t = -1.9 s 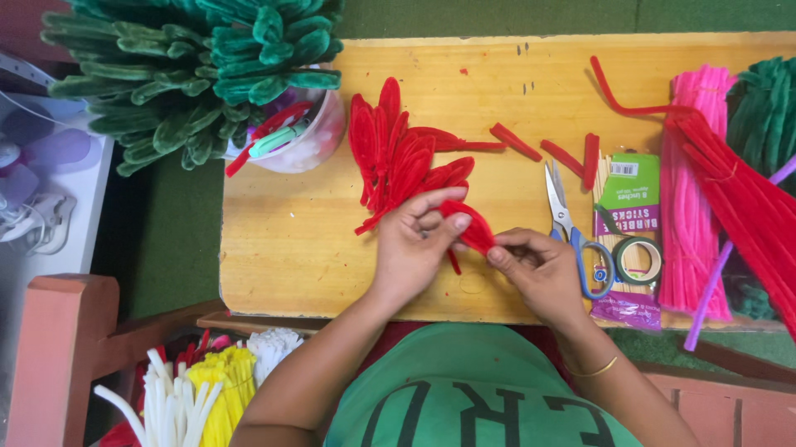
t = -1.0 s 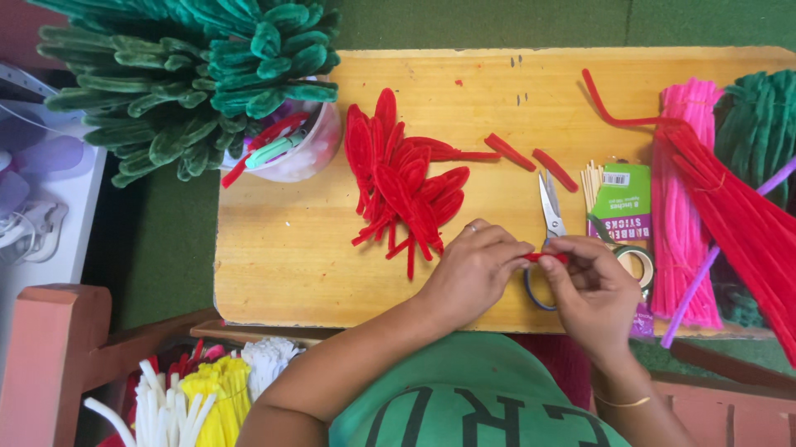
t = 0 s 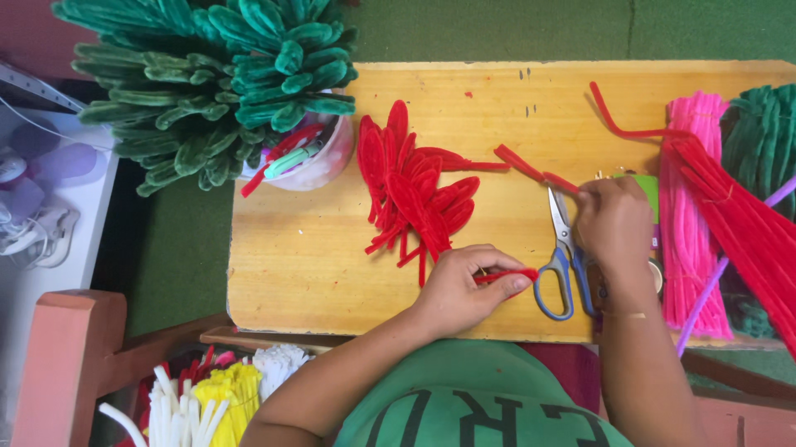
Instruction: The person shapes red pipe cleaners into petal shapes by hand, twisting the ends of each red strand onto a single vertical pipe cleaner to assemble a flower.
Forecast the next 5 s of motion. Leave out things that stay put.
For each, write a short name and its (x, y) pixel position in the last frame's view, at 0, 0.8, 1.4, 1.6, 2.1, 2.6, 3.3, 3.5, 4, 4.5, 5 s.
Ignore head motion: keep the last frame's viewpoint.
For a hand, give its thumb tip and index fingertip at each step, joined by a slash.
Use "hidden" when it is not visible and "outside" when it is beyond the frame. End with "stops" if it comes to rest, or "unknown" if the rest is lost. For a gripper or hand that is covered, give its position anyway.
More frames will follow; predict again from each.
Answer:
short folded red pipe cleaner: (507, 276) (501, 283) (508, 284) (511, 273) (508, 272) (498, 273) (529, 255) (552, 276) (532, 276) stops
short folded red pipe cleaner: (562, 184) (543, 277) (544, 265) (527, 266) (513, 270) (504, 269) (531, 254) (552, 274) (537, 280) stops
folded red pipe cleaner: (517, 163) (517, 163) (517, 163) (517, 163) (517, 163) (517, 163) (536, 229) (564, 253) (604, 247) (552, 267) (553, 287)
left hand: (528, 282)/(528, 275) (534, 286)/(533, 280) (532, 273)/(531, 269) (533, 272)/(533, 267) (527, 274)/(529, 268) (513, 275)/(513, 275) (524, 256)/(519, 251) (546, 273)/(544, 272) (544, 267)/(544, 265) (547, 270)/(550, 270) (545, 276)/(545, 274)
right hand: (588, 198)/(584, 193) (556, 264)/(565, 252) (562, 255)/(572, 244) (545, 262)/(546, 255) (536, 273)/(526, 269) (542, 197)/(547, 182) (562, 235)/(562, 230) (564, 251)/(577, 237) (630, 234)/(642, 225) (556, 265)/(560, 260) (566, 274)/(550, 267)

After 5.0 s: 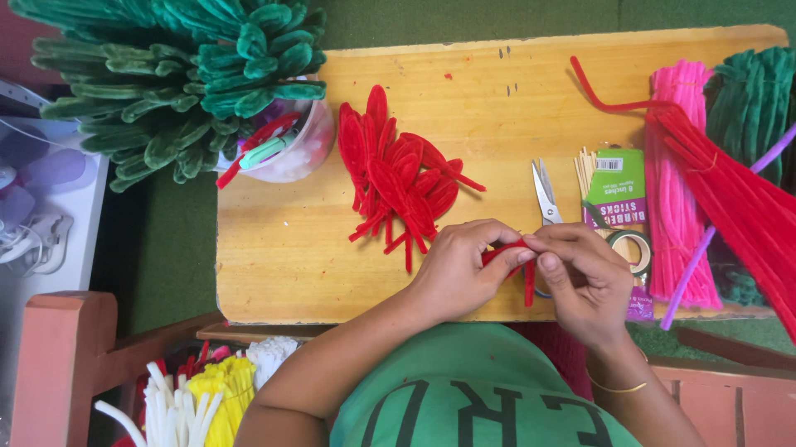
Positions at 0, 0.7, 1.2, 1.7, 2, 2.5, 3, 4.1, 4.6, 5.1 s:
short folded red pipe cleaner: (502, 255) (488, 233) (489, 229) (508, 212) (510, 209) (503, 202) hidden hidden hidden hidden
short folded red pipe cleaner: (509, 252) (502, 245) (501, 240) (514, 214) (517, 209) (508, 202) hidden hidden hidden hidden
folded red pipe cleaner: (527, 261) (520, 236) (515, 230) (525, 201) (529, 199) (517, 194) hidden hidden hidden hidden
long red pipe cleaner: hidden hidden hidden (765, 200) (562, 297) (525, 250) (566, 243) (541, 233) (582, 231) (572, 247)
left hand: (523, 252)/(523, 250) (513, 221)/(510, 226) (502, 215)/(501, 216) (504, 183)/(502, 189) (508, 186)/(505, 189) (492, 182)/(486, 175) (447, 192)/(455, 186) (495, 231)/(495, 228) (480, 239)/(493, 227) (492, 234)/(498, 227)
right hand: (544, 249)/(529, 242) (594, 234)/(605, 217) (739, 207)/(746, 211) (709, 279)/(716, 284) (550, 281)/(550, 289) (533, 264)/(530, 252) (689, 242)/(713, 223) (556, 233)/(568, 221) (685, 229)/(696, 216) (672, 260)/(701, 243)

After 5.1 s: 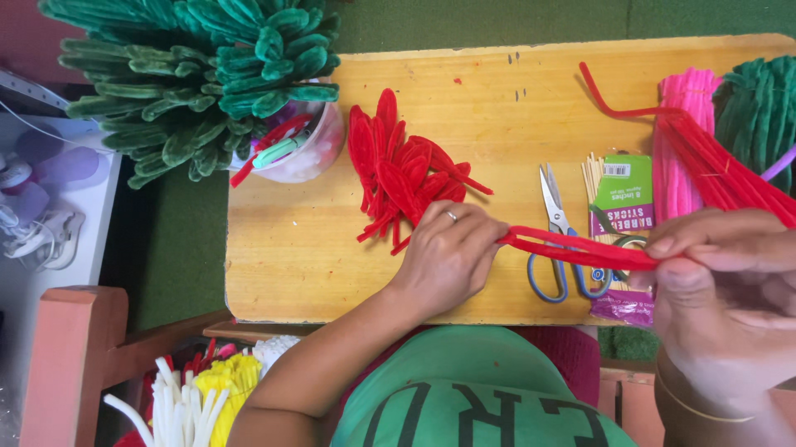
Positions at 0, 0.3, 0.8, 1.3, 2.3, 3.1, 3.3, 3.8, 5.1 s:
long red pipe cleaner: (580, 250) (590, 235) (506, 143) (536, 152) (569, 200) (643, 231) (644, 225) (645, 234) (597, 232)
left hand: (499, 236)/(505, 229) (518, 248)/(519, 233) (516, 238)/(509, 230) (521, 252)/(518, 244) (527, 282)/(522, 271) (534, 298)/(534, 290) (524, 305)/(522, 307) (542, 289)/(543, 276) (525, 305)/(516, 316)
right hand: (680, 263)/(710, 247) (712, 237)/(711, 214) (550, 259)/(564, 233) (536, 249)/(538, 236) (543, 274)/(530, 242) (527, 270)/(529, 266) (530, 269)/(530, 271) (530, 265)/(534, 266) (533, 288)/(529, 285)

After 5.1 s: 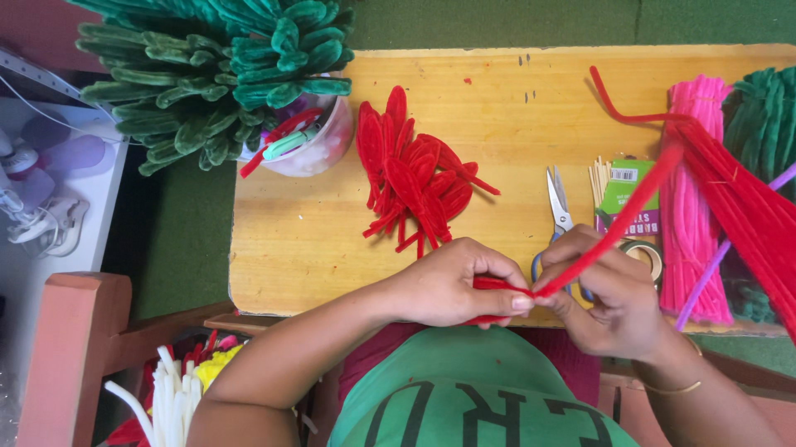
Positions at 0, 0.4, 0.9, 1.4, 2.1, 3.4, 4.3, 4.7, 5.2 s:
long red pipe cleaner: (606, 236) (537, 261) (544, 219) (543, 232) (543, 249) (531, 232) (505, 232) (502, 231) (508, 230)
left hand: (531, 306)/(522, 317) (524, 279)/(514, 285) (521, 263)/(512, 272) (536, 267)/(539, 252) (537, 252)/(533, 232) (535, 238)/(528, 214) (534, 233)/(524, 200) (530, 230)/(518, 200) (529, 240)/(525, 206)
right hand: (539, 290)/(535, 287) (561, 269)/(556, 261) (535, 265)/(539, 269) (544, 255)/(554, 260) (574, 271)/(572, 250) (547, 244)/(543, 236) (536, 254)/(539, 241) (529, 253)/(534, 243) (549, 246)/(557, 238)

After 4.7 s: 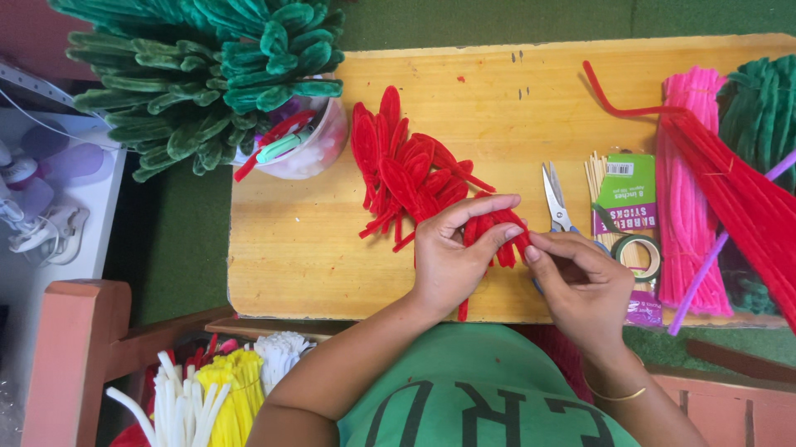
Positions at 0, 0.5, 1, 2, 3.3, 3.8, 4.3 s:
left hand: (525, 227)/(513, 197) (524, 237)/(520, 203) (518, 248)/(519, 206) (529, 244)/(519, 206) (526, 237)/(520, 185) (514, 249)/(511, 202) (524, 245)/(525, 207)
right hand: (525, 250)/(530, 240) (545, 242)/(553, 235) (554, 238)/(562, 233) (521, 267)/(533, 252) (528, 256)/(540, 247) (530, 261)/(541, 255) (519, 274)/(530, 261)

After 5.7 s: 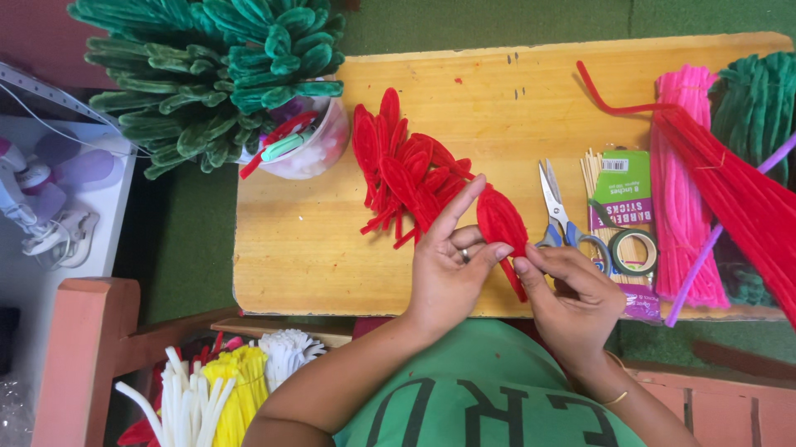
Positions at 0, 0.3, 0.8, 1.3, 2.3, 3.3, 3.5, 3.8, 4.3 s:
long red pipe cleaner: (501, 221) (501, 219) (492, 209) (486, 231) (470, 279) (511, 271) (519, 272) (500, 251) (511, 268)
left hand: (503, 247)/(473, 181) (516, 244)/(464, 167) (514, 232)/(472, 178) (478, 216)/(485, 200) (490, 265)/(498, 271) (490, 269)/(476, 286) (500, 280)/(498, 289) (498, 254)/(506, 262) (486, 275)/(483, 285)
right hand: (515, 261)/(529, 253) (512, 255)/(523, 249) (509, 242)/(515, 236) (518, 233)/(518, 226) (508, 249)/(502, 260) (517, 256)/(512, 255) (511, 239)/(505, 244) (505, 277)/(512, 274) (511, 259)/(507, 266)

